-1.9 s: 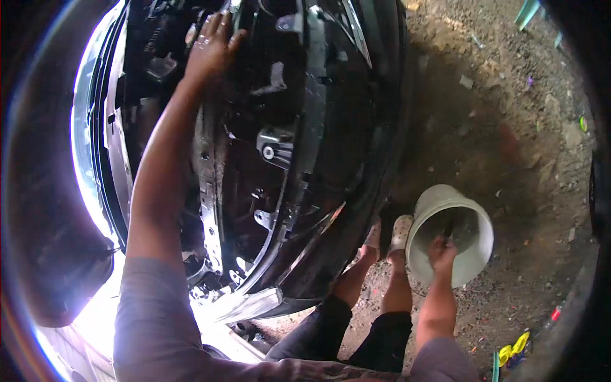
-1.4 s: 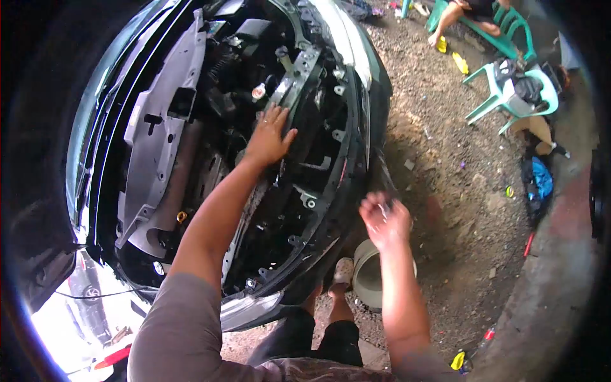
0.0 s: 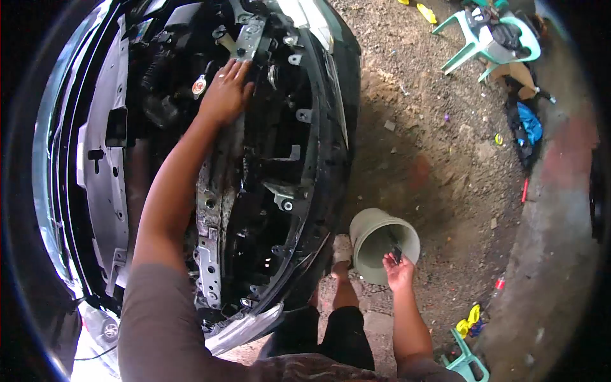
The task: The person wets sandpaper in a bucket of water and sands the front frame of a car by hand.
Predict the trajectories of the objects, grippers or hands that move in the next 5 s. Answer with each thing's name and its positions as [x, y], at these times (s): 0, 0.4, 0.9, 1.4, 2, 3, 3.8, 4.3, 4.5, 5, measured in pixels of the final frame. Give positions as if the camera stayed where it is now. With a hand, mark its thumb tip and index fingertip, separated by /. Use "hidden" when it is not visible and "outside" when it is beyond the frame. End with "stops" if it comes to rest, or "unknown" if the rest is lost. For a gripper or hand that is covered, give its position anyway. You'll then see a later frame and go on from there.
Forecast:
dark gray piece of sandpaper: [396, 254] [385, 254] [397, 238] [286, 28] [270, 12] [202, 236] [194, 268] [199, 253] [197, 257] [187, 252]
left hand: [250, 82]/[247, 59] [248, 108]/[244, 81] [237, 151]/[231, 125] [238, 155]/[218, 126] unknown
right hand: [404, 252]/[395, 251] [386, 259]/[383, 256] [398, 248]/[394, 246] [295, 31]/[284, 31] [287, 2]/[281, 4] [218, 253]/[199, 232] [210, 284]/[196, 273] [196, 264]/[195, 250] [199, 271]/[200, 263] [193, 260]/[188, 248]

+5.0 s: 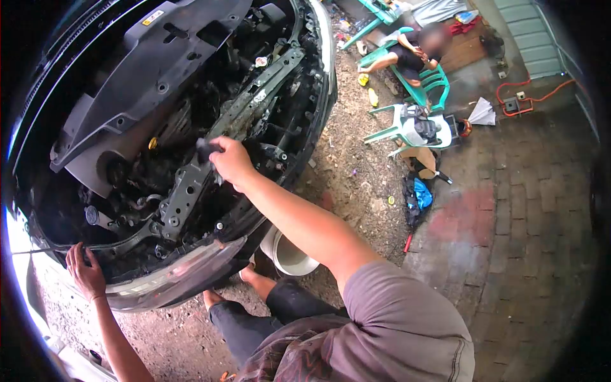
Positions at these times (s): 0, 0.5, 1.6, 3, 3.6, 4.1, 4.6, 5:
dark gray piece of sandpaper: [207, 150] [186, 181] [177, 193] [185, 176] [172, 216] [205, 228] [218, 253] [214, 258]
left hand: [84, 250]/[78, 244] [84, 251]/[79, 245] [85, 251]/[80, 246] [85, 251]/[80, 247] [159, 238]/[165, 229] [196, 252]/[192, 230] [193, 264]/[195, 256] [205, 258]/[206, 244]
right hand: [210, 158]/[207, 149] [188, 216]/[173, 205] [185, 216]/[168, 211] [188, 198]/[173, 188] [184, 237]/[171, 193] [220, 237]/[209, 228] [247, 241]/[221, 241] [225, 242]/[218, 237]

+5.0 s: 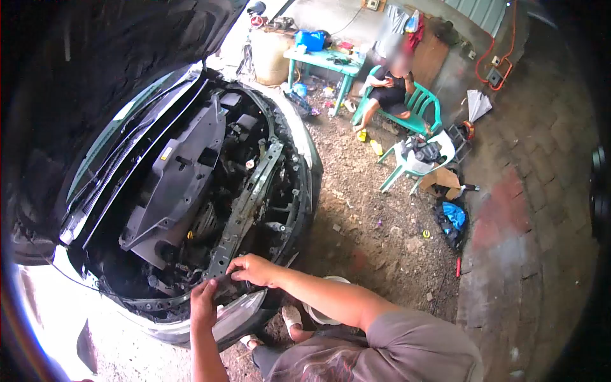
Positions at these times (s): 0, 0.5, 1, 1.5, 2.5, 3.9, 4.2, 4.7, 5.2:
dark gray piece of sandpaper: [224, 286] [222, 289] [223, 290] [220, 282] [225, 267] [230, 266] [234, 263] [230, 261] [215, 267]
left hand: [217, 284]/[219, 278] [213, 284]/[216, 287] [217, 284]/[218, 285] [209, 280]/[210, 283] [215, 263]/[218, 268] [224, 274]/[226, 276] [222, 272]/[225, 276] [224, 273]/[226, 277] [208, 272]/[208, 270]
right hand: [231, 278]/[228, 276] [224, 276]/[225, 278] [217, 277]/[220, 281] [221, 267]/[217, 268] [222, 250]/[224, 253] [229, 260]/[227, 262] [236, 257]/[229, 251] [230, 256]/[226, 249] [220, 275]/[220, 269]

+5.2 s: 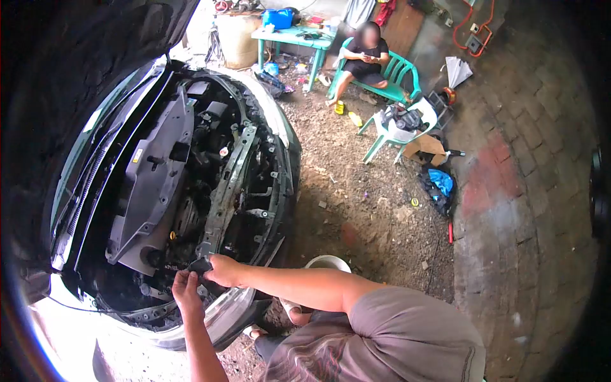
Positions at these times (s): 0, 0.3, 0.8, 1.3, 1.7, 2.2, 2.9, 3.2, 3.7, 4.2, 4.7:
dark gray piece of sandpaper: [200, 267] [200, 272] [221, 236] [193, 263] [193, 262] [190, 264] [192, 258] [190, 262] [190, 274] [194, 265] [194, 256]
left hand: [194, 274]/[193, 272] [191, 274]/[190, 274] [155, 301]/[146, 297] stops
right hand: [207, 275]/[206, 268] [207, 281]/[204, 275] [227, 237]/[220, 233] [198, 262]/[193, 258] [199, 277]/[193, 271] [197, 282]/[189, 275] [199, 275]/[190, 270] [200, 277]/[191, 273] [195, 279]/[189, 274] [199, 273]/[191, 269] [194, 256]/[188, 255]

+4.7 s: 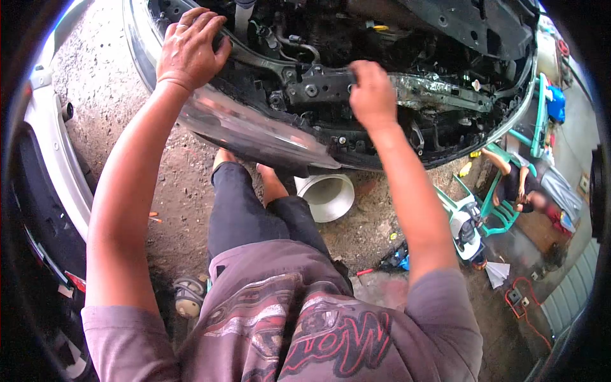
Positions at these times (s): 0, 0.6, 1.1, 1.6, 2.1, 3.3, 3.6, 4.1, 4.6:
dark gray piece of sandpaper: [355, 78] [302, 87] [366, 84] [358, 85] [342, 82] [357, 89] [384, 92] [397, 90] [395, 90]
right hand: [355, 78]/[352, 68] [314, 93]/[304, 84] [359, 92]/[354, 78] [349, 95]/[344, 79] [344, 93]/[339, 72] [351, 107]/[346, 79] [368, 113]/[371, 82] stops

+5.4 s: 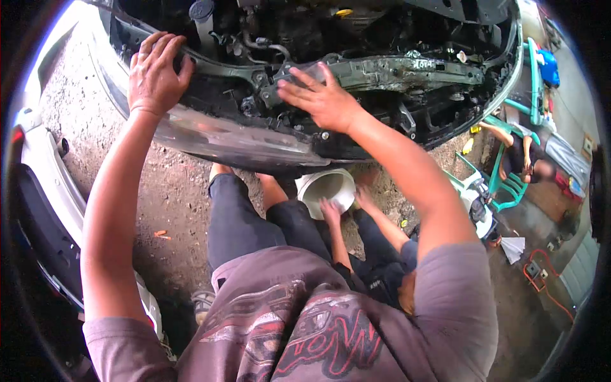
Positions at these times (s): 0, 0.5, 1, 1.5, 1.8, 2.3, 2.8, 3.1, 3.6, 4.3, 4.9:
dark gray piece of sandpaper: [305, 78] [303, 76] [301, 79] [300, 80] [285, 81] [324, 76] [305, 82] [334, 77] [323, 74] [332, 81] [355, 74]
right hand: [319, 107]/[285, 93] [310, 107]/[277, 96] [308, 109]/[275, 97] [311, 104]/[282, 104] [306, 108]/[276, 108] [333, 100]/[303, 100] [322, 105]/[290, 100] [340, 102]/[309, 93] [333, 98]/[300, 83] [337, 107]/[304, 94] [360, 102]/[329, 85]

